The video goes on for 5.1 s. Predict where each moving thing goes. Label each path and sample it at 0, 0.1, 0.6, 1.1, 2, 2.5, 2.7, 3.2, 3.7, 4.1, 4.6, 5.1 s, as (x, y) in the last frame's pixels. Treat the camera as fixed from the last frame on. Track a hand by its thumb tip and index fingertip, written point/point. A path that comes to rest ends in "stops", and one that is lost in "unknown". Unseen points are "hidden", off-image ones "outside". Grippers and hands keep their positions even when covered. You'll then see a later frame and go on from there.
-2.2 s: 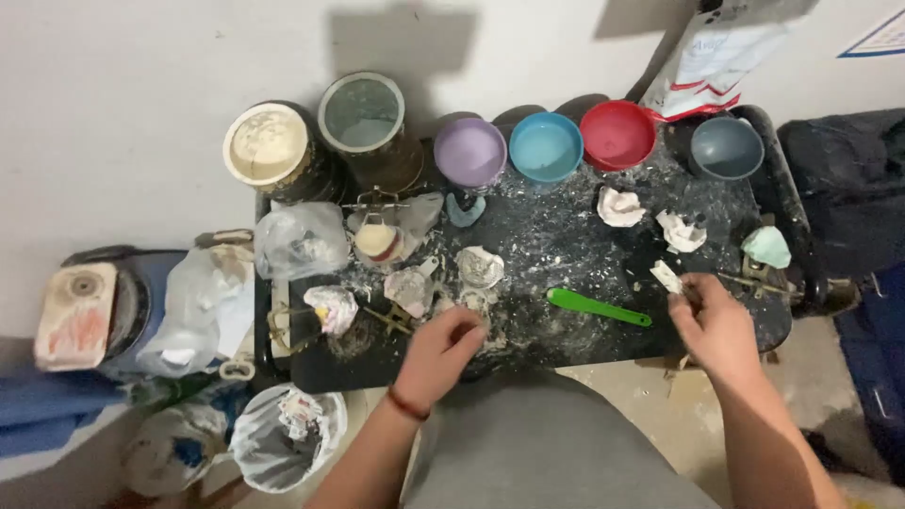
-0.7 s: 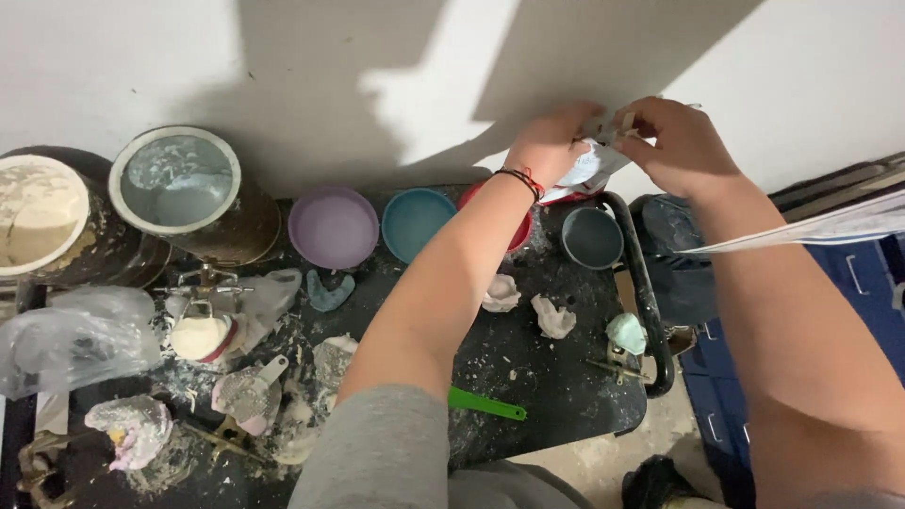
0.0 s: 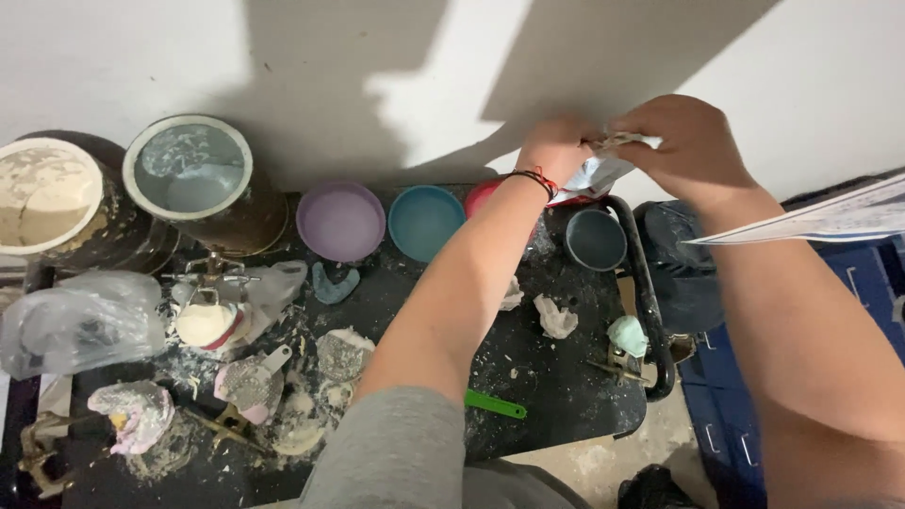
small white clip: (629, 140) (616, 142) (600, 138) (606, 122) hidden hidden hidden hidden hidden hidden hidden hidden
dental tray with white impression: (344, 355) (344, 355) (344, 355) (344, 355) (347, 439) (344, 482) (368, 479) (427, 493) (479, 493) (485, 480) (474, 468) (465, 474)
light blue plaster dental cast: hidden hidden hidden hidden (351, 432) (348, 471) (371, 475) (430, 491) (476, 490) (482, 479) (474, 467) (468, 473)
left hand: (590, 142)/(586, 153) (587, 149)/(580, 159) (576, 140)/(580, 151) (501, 370)/(510, 339) (335, 416)/(369, 393) outside/(364, 435) outside/(387, 437) outside/(451, 443) outside/(488, 439) (489, 501)/(492, 431) (481, 489)/(484, 422) (481, 491)/(477, 425)
right hand: (616, 146)/(612, 128) (600, 150)/(589, 147) (596, 143)/(622, 157) (574, 295)/(600, 303) (394, 494)/(409, 465) (415, 495)/(403, 477) (383, 493)/(410, 482) (456, 499)/(463, 502) (517, 501)/(512, 499) (527, 486)/(518, 486) (525, 472)/(511, 454) (509, 465)/(502, 463)

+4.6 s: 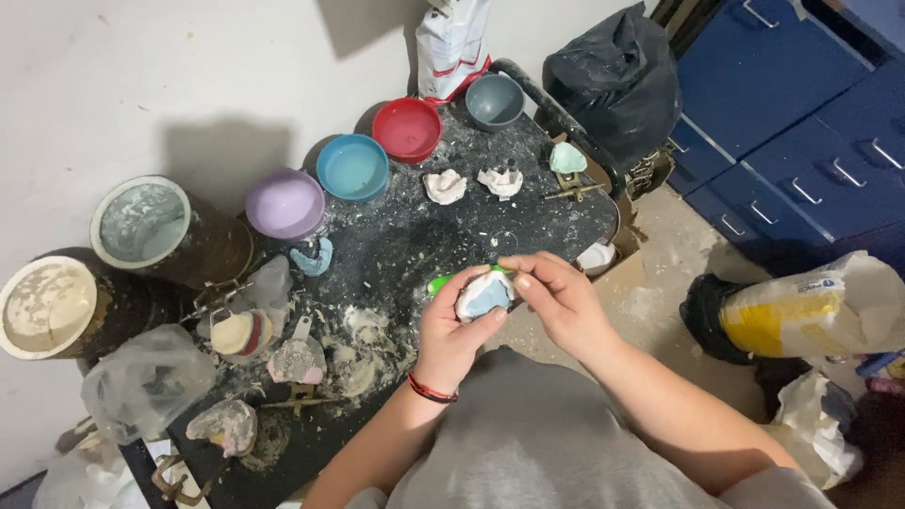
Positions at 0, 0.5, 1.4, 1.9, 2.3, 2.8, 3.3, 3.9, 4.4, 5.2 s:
dental tray with white impression: (484, 294) (476, 298) (443, 286) (476, 291) (505, 299) (482, 293) (485, 319) (488, 321) (487, 306) (494, 301)
light blue plaster dental cast: (488, 298) (483, 302) (443, 286) (476, 292) (506, 304) (485, 306) (489, 331) (492, 329) (493, 316) (485, 313)
left hand: (505, 314)/(482, 269) (503, 312)/(475, 272) (451, 292)/(426, 265) (490, 311)/(455, 270) (512, 337)/(486, 274) (501, 323)/(471, 264) (501, 347)/(476, 277) (503, 345)/(478, 275) (503, 330)/(471, 270) (501, 319)/(479, 274)
right hand: (519, 272)/(506, 270) (502, 272)/(498, 276) (732, 216)/(711, 228) (674, 219)/(679, 217) (551, 275)/(519, 262) (508, 310)/(506, 282) (502, 327)/(489, 301) (502, 311)/(490, 298) (505, 305)/(497, 291) (489, 309)/(491, 290)

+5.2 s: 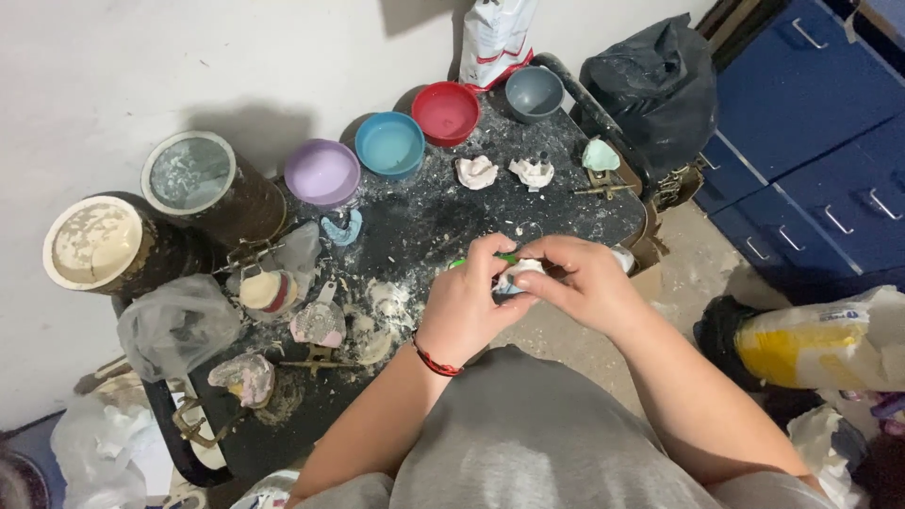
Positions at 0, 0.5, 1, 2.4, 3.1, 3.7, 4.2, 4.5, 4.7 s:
light blue plaster dental cast: (509, 286) (516, 275) (514, 273) (523, 283) (522, 281) (527, 293) (520, 284) stops
left hand: (524, 295)/(506, 247) (532, 289)/(493, 249) (527, 288)/(502, 261) (523, 303)/(509, 277) (518, 302)/(500, 270) (521, 316)/(507, 288) (514, 314)/(495, 271) (533, 295)/(513, 273) (531, 296)/(514, 266)
right hand: (514, 280)/(517, 264) (539, 268)/(527, 251) (543, 271)/(535, 247) (545, 249)/(527, 256) (557, 246)/(533, 251) (548, 252)/(527, 263) stops

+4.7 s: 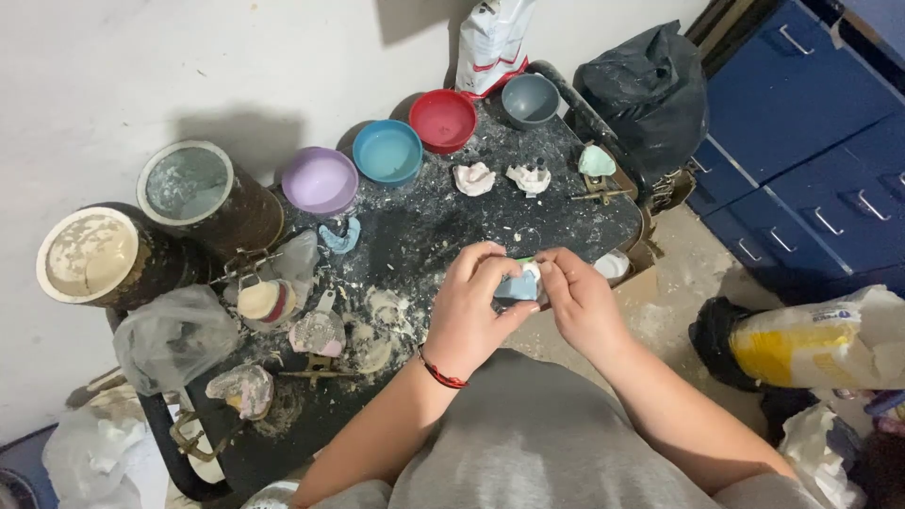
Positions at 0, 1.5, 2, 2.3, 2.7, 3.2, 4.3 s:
dental tray with white impression: (526, 277) (529, 285) (527, 285) (523, 290) (524, 295) (519, 295) (526, 291)
light blue plaster dental cast: (518, 286) (524, 294) (521, 293) (517, 299) (519, 304) (516, 303) (521, 291)
left hand: (531, 303)/(514, 273) (515, 294)/(517, 277) (528, 317)/(516, 271) (523, 320)/(510, 281) (527, 329)/(506, 285) (531, 332)/(500, 285) (532, 330)/(521, 257)
right hand: (548, 261)/(531, 266) (551, 263)/(534, 269) (550, 265)/(536, 264) (543, 266)/(530, 275) (536, 268)/(523, 285) (529, 263)/(516, 281) (554, 235)/(516, 252)

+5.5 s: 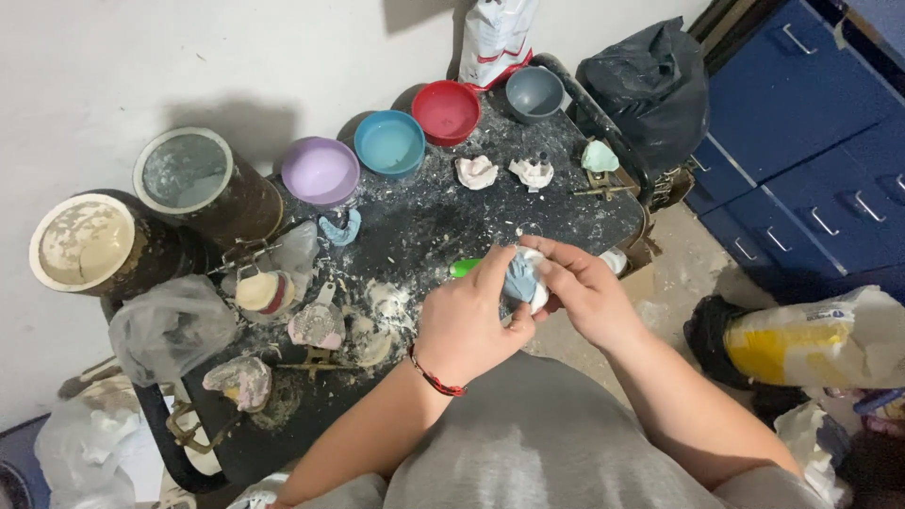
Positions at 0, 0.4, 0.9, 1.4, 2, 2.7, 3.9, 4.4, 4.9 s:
dental tray with white impression: (532, 280) (530, 280) (528, 281) (525, 282) (530, 285) (529, 293) (521, 270) (526, 282) (522, 296)
light blue plaster dental cast: (519, 279) (519, 280) (515, 284) (514, 285) (521, 292) (522, 306) (513, 278) (514, 293) (518, 306)
left hand: (518, 312)/(512, 248) (516, 310)/(513, 250) (520, 315)/(506, 257) (517, 316)/(504, 260) (516, 317)/(514, 261) (501, 318)/(523, 264) (504, 300)/(495, 278) (502, 315)/(512, 270) (498, 320)/(512, 284)
right hand: (539, 262)/(524, 242) (542, 268)/(526, 241) (546, 275)/(532, 245) (544, 280)/(534, 243) (544, 280)/(527, 256) (527, 294)/(527, 268) (533, 287)/(539, 261) (531, 296)/(533, 272) (536, 282)/(532, 273)

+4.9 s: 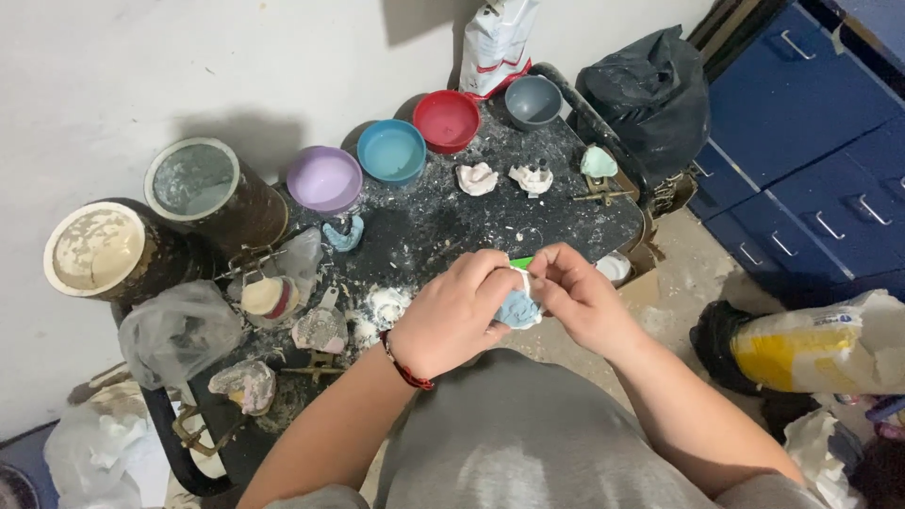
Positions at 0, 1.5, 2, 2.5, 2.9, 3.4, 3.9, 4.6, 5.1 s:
dental tray with white impression: (522, 300) (538, 317) (533, 315) (528, 317) (524, 318) (523, 333) (521, 338) (507, 330) (498, 274)
light blue plaster dental cast: (518, 310) (530, 314) (525, 313) (517, 317) (509, 321) (515, 333) (511, 338) (499, 332) (455, 270)
left hand: (498, 323)/(512, 287) (506, 338)/(532, 286) (506, 338)/(525, 284) (502, 334)/(514, 291) (491, 326)/(508, 295) (491, 324)/(515, 299) (487, 334)/(510, 302) (483, 343)/(496, 298) (463, 289)/(434, 254)
right hand: (535, 286)/(532, 277) (539, 259)/(525, 276) (539, 259)/(524, 279) (531, 273)/(513, 284) (530, 284)/(509, 281) (540, 300)/(516, 298) (529, 302)/(509, 299) (511, 297)/(490, 292) (520, 260)/(495, 246)

